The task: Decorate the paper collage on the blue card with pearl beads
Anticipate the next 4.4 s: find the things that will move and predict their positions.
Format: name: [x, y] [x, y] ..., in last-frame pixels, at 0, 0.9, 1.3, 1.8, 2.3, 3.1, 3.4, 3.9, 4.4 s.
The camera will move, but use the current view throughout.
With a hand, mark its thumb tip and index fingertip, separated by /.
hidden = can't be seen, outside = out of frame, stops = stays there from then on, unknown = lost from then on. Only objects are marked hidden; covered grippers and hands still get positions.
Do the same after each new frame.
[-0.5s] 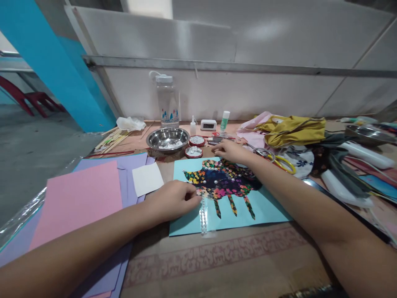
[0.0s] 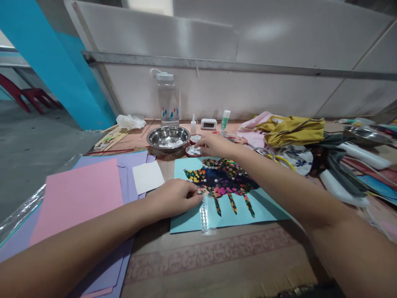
small white pearl bead: hidden hidden hidden hidden hidden [202, 180] [202, 177] [202, 175] [198, 188]
left hand: [202, 197]/[188, 204] [201, 197]/[189, 204] [202, 197]/[189, 204] [202, 197]/[190, 205] [197, 170]/[197, 170] [203, 178]/[202, 182] [204, 179]/[204, 180] [205, 179]/[202, 183] [202, 182]/[196, 185]
right hand: [202, 148]/[194, 148] [200, 145]/[195, 146] [198, 145]/[192, 146] [201, 145]/[190, 142] [205, 166]/[197, 166] [201, 185]/[197, 176] [203, 176]/[200, 172] [202, 175]/[201, 174] [197, 182]/[199, 181]

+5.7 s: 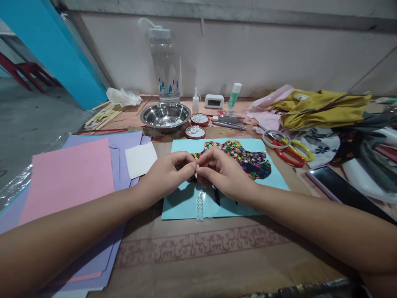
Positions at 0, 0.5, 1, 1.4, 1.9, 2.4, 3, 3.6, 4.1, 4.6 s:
small white pearl bead: [196, 174] [196, 174] [197, 165] hidden hidden hidden hidden hidden hidden hidden
left hand: [198, 165]/[196, 174] [199, 166]/[198, 174] [196, 162]/[196, 172] [198, 163]/[199, 169] [196, 160]/[198, 164] [197, 161]/[196, 168] [195, 163]/[198, 169] [198, 160]/[198, 165] [195, 156]/[199, 155] [191, 160]/[197, 160]
right hand: [196, 171]/[199, 165] [199, 170]/[201, 167] [197, 169]/[199, 164] [198, 168]/[199, 164] [199, 164]/[198, 161] [197, 165]/[196, 163] [195, 166]/[197, 165] [196, 165]/[197, 155] [197, 159]/[195, 158] [193, 164]/[196, 161]

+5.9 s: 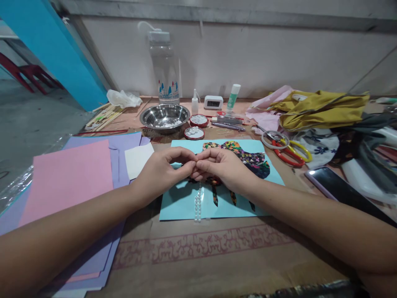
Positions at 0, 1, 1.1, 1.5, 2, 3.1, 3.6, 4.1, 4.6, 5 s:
left hand: [194, 163]/[196, 163] [196, 164]/[198, 166] [195, 165]/[198, 166] [194, 165]/[198, 172] [198, 163]/[202, 161] [199, 163]/[200, 169] [201, 161]/[201, 160] [201, 162]/[199, 158] [202, 165]/[198, 163] [203, 168]/[199, 167]
right hand: [193, 165]/[196, 162] [193, 167]/[199, 166] [193, 168]/[199, 166] [194, 171]/[199, 164] [197, 161]/[199, 156] [198, 161]/[195, 161] [199, 162]/[201, 156] [198, 159]/[197, 159] [200, 163]/[198, 163] [199, 167]/[201, 168]

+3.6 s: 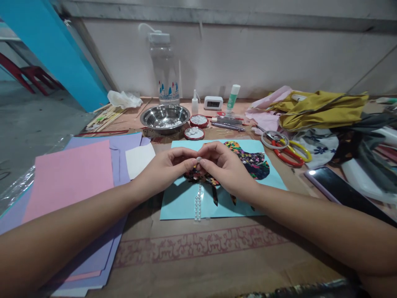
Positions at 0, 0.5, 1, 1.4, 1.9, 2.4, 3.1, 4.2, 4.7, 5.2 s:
small white pearl bead: [198, 160] [197, 158] [198, 162] hidden hidden hidden [199, 161] [195, 166] [195, 167] [197, 171]
left hand: [201, 161]/[201, 160] [201, 162]/[198, 158] [202, 165]/[198, 163] [203, 168]/[199, 167] [202, 165]/[197, 162] [200, 162]/[198, 165] [202, 164]/[202, 162] [192, 163]/[195, 168] [193, 162]/[196, 165] [193, 160]/[198, 159]
right hand: [199, 162]/[200, 156] [198, 159]/[197, 159] [199, 163]/[198, 163] [199, 167]/[201, 168] [200, 163]/[199, 165] [198, 160]/[197, 156] [197, 167]/[203, 160] [194, 169]/[199, 162] [194, 165]/[197, 158] [196, 162]/[197, 155]

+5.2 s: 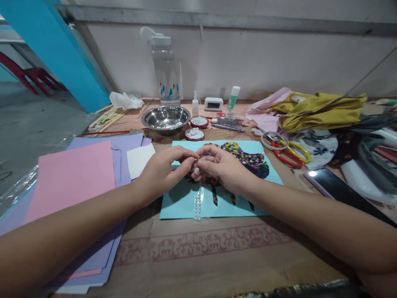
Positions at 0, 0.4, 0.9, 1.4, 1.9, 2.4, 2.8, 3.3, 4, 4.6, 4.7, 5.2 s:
small white pearl bead: [197, 171] [199, 160] [198, 161] [197, 161] [197, 162] [197, 162] [197, 163] [195, 165] [197, 161] [199, 158] stops
left hand: [193, 160]/[198, 160] [198, 168]/[198, 160] [198, 166]/[196, 166] [196, 161]/[196, 163] [193, 163]/[196, 166] [192, 164]/[192, 168] [192, 160]/[195, 162] [193, 163]/[193, 165] [193, 163]/[191, 165] [187, 157]/[189, 161] [186, 156]/[191, 162] [181, 153]/[187, 159]
right hand: [196, 162]/[197, 156] [198, 158]/[202, 153] [194, 162]/[199, 161] [195, 163]/[196, 160] [194, 166]/[200, 162] [192, 171]/[198, 167] [195, 164]/[200, 159] [193, 167]/[199, 160] [191, 169]/[190, 166] [196, 162]/[195, 158] stops

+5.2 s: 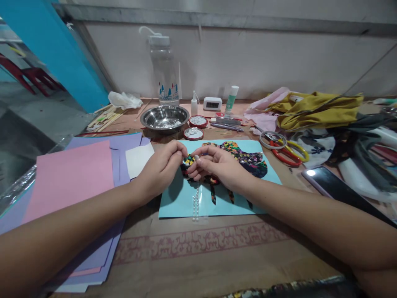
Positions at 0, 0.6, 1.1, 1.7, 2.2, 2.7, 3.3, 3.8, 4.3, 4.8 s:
left hand: [180, 152]/[186, 158] [196, 160]/[194, 163] [193, 161]/[192, 167] [193, 159]/[190, 167] [197, 161]/[196, 162] [195, 163]/[196, 165] [192, 166]/[193, 168] [192, 161]/[199, 162] [195, 165]/[194, 165] [195, 164]/[193, 166]
right hand: [193, 160]/[194, 157] [195, 163]/[194, 157] [194, 164]/[195, 160] [193, 160]/[195, 159] [193, 163]/[198, 158] [193, 164]/[198, 159] [190, 168]/[197, 163] [194, 159]/[200, 158] [192, 162]/[198, 161] [191, 165]/[198, 162]

